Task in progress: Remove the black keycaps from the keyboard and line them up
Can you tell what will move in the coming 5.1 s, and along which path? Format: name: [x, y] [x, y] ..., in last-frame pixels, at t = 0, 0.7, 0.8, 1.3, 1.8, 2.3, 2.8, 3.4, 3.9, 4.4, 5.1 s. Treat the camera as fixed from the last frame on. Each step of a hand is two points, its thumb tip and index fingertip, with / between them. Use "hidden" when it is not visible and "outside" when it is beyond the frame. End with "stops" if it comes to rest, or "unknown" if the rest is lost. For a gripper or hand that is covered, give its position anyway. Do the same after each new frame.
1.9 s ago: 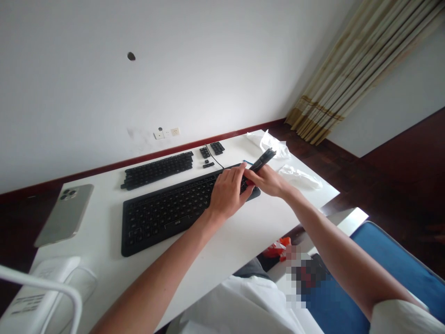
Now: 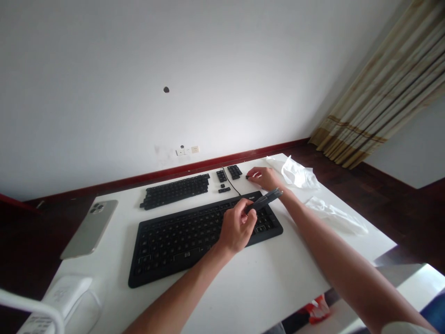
dark utility knife: [264, 201] [263, 200] [263, 201] [262, 199] [249, 189] [239, 184] [228, 180] [228, 181] stops
left hand: [256, 209]/[256, 212] [256, 209]/[256, 211] [256, 208]/[256, 211] [255, 207]/[255, 211] [244, 199]/[245, 204] [233, 195]/[238, 197] [226, 192]/[230, 195] [228, 193]/[231, 195] stops
right hand: [250, 179]/[248, 177] [247, 177]/[243, 177] [247, 177]/[242, 177] [244, 177]/[242, 177] [254, 173]/[249, 171] [247, 166]/[237, 160] [242, 165]/[234, 163] [242, 166]/[236, 163] [242, 165]/[233, 162] [244, 165]/[234, 162] [246, 181]/[248, 180]

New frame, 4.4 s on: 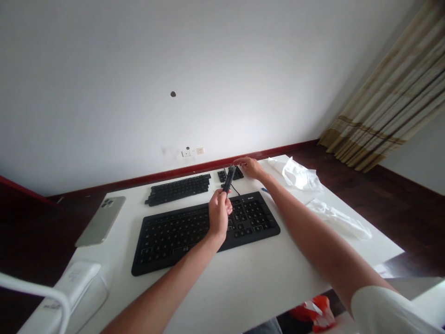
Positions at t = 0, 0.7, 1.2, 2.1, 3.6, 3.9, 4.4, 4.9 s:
dark utility knife: [229, 180] [229, 181] [236, 180] [261, 186] [279, 175] [278, 174] [280, 176] [277, 178]
left hand: [227, 191]/[230, 194] [228, 192]/[231, 195] [236, 191]/[233, 189] [243, 199]/[246, 199] [277, 229]/[261, 197] stops
right hand: [245, 165]/[235, 163] [247, 182]/[249, 181] [241, 191]/[237, 188] [260, 188]/[255, 186] [276, 175]/[278, 173] [275, 172]/[274, 171] [276, 168]/[276, 171] [272, 171]/[280, 177]

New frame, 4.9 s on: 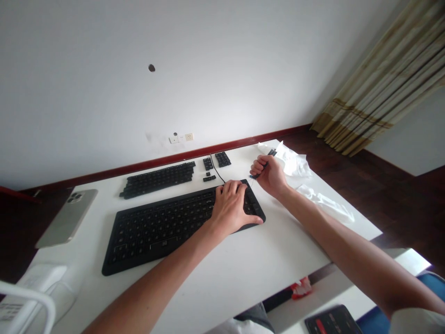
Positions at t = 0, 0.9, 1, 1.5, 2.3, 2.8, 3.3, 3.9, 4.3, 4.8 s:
dark utility knife: [264, 164] [263, 166] [261, 165] [271, 170] [266, 166] [271, 179] [268, 170] stops
right hand: [259, 157]/[268, 164] [257, 158]/[262, 165] [255, 157]/[254, 166] [253, 180]/[257, 190] [250, 174]/[255, 181] [254, 187]/[259, 194] [249, 181]/[257, 191] [254, 175]/[254, 181] [254, 177]/[253, 183] [252, 179]/[256, 188]

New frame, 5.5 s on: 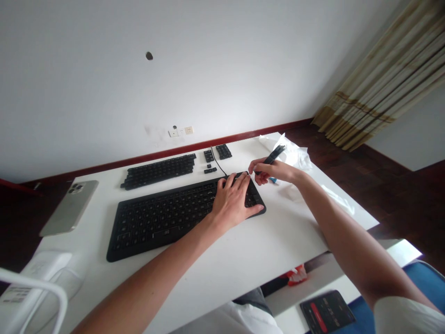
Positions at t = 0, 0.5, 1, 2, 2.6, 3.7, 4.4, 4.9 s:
dark utility knife: [270, 160] [268, 158] [248, 161] [269, 173] [286, 168] [212, 157] [229, 169] [229, 170]
black keycap: hidden hidden hidden hidden hidden [248, 178] [236, 145] [237, 144]
left hand: [262, 205]/[251, 177] [262, 206]/[249, 181] [260, 205]/[252, 181] [261, 205]/[249, 181] [261, 206]/[251, 180] [217, 160]/[220, 166] [230, 175]/[230, 175] [230, 174]/[230, 174]
right hand: [251, 170]/[253, 176] [249, 173]/[253, 177] [241, 179]/[253, 181] [249, 180]/[249, 182] [264, 163]/[258, 164] [246, 182]/[247, 180] [236, 146]/[236, 143] [237, 147]/[237, 142]

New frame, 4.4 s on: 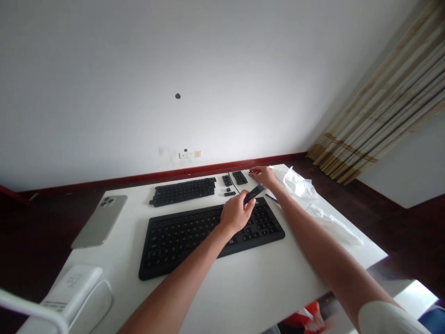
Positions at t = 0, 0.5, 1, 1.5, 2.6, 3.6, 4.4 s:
dark utility knife: [253, 194] [252, 194] [253, 195] [254, 195] [245, 183] [292, 190] [283, 191]
left hand: [255, 199]/[253, 200] [255, 199]/[253, 198] [255, 199]/[253, 197] [255, 199]/[253, 197] [245, 195]/[238, 175] [283, 241]/[280, 214] [282, 240]/[285, 219]

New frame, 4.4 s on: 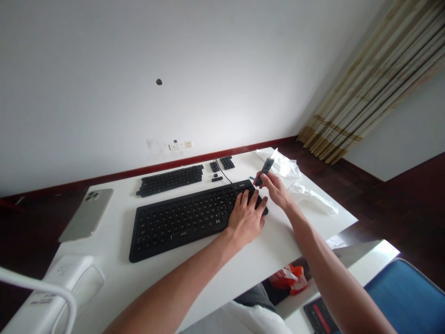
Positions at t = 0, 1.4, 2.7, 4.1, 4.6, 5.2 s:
dark utility knife: [264, 172] [273, 177] [265, 176] [263, 172] [263, 188] [242, 157]
black keycap: hidden hidden hidden hidden [255, 196] [236, 160]
left hand: [264, 216]/[267, 197] [265, 216]/[264, 198] [265, 217]/[264, 200] [268, 222]/[273, 208] [284, 246]/[290, 240] [285, 244]/[292, 239]
right hand: [261, 174]/[256, 180] [264, 170]/[272, 182] [251, 172]/[263, 183] [253, 172]/[261, 180] [254, 196]/[254, 190] [241, 161]/[240, 157]

